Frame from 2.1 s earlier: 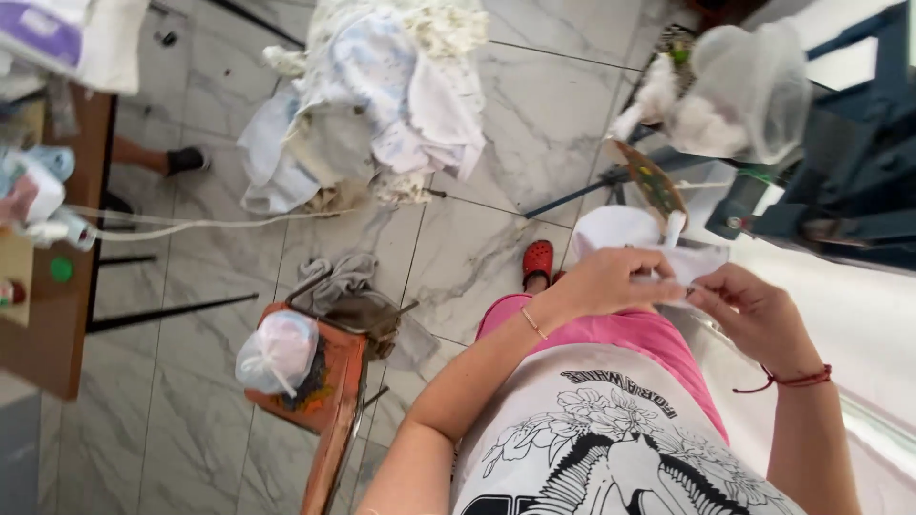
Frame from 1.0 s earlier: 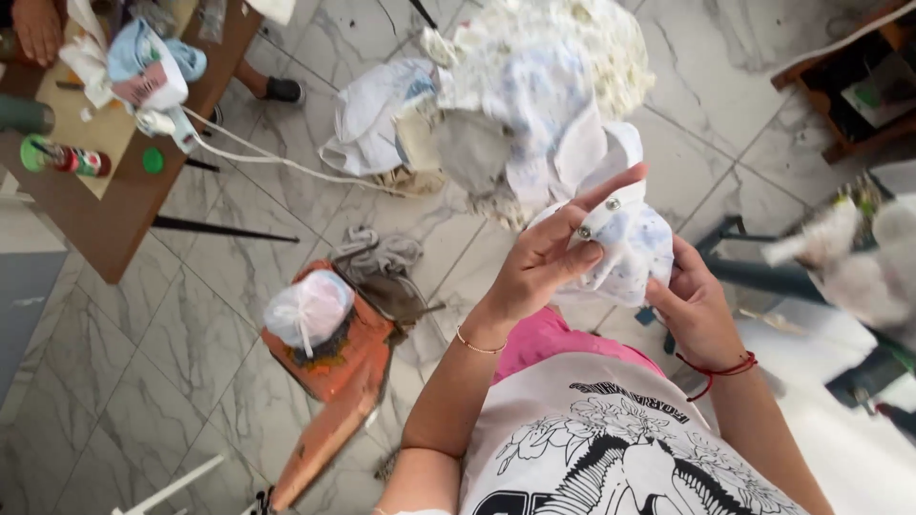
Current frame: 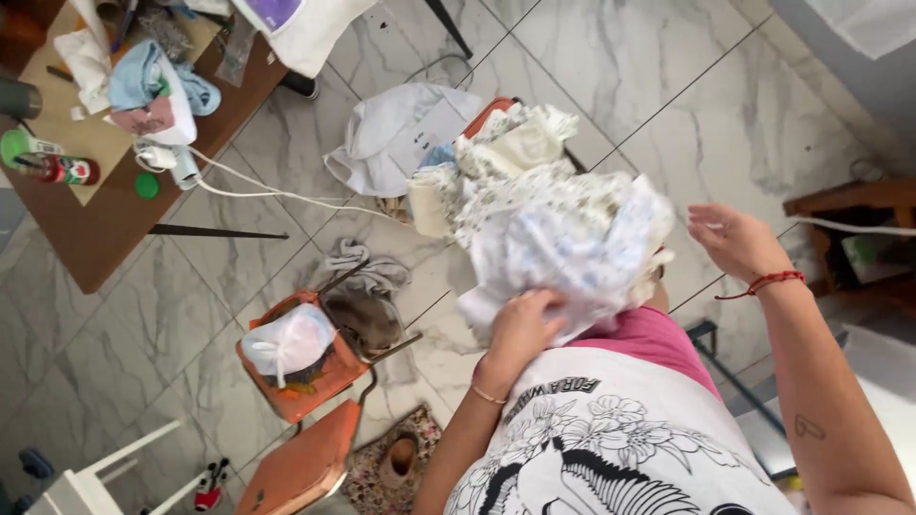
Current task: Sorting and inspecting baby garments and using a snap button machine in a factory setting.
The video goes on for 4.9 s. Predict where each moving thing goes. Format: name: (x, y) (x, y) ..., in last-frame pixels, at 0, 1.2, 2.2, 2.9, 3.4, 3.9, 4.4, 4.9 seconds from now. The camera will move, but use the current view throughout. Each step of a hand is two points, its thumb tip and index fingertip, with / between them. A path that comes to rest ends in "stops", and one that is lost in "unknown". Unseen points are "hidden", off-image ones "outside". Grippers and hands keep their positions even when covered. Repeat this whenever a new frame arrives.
white baby garment with blue print: (561, 257) (550, 280) stops
left hand: (563, 316)/(562, 304) (786, 108)/(736, 114) outside outside/(379, 9) outside outside outside outside
right hand: (697, 230)/(691, 218) outside outside outside outside outside outside outside

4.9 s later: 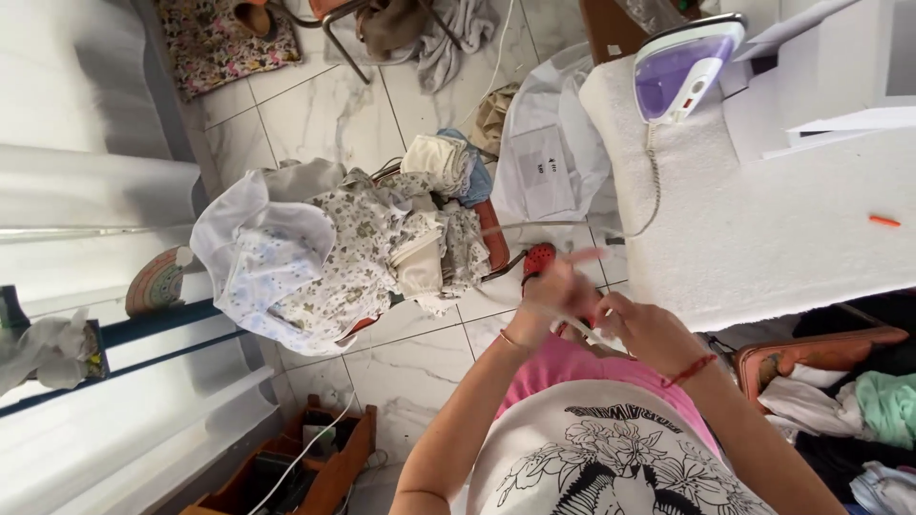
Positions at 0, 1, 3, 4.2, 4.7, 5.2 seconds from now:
braided iron power cord with plug: (572, 286) (573, 331) (548, 47) outside (589, 5) (537, 32)
left hand: (557, 269)/(594, 266) (437, 271)/(453, 304) outside outside outside (532, 24)/outside
right hand: (599, 311)/(598, 311) (647, 351)/(648, 346) outside unknown

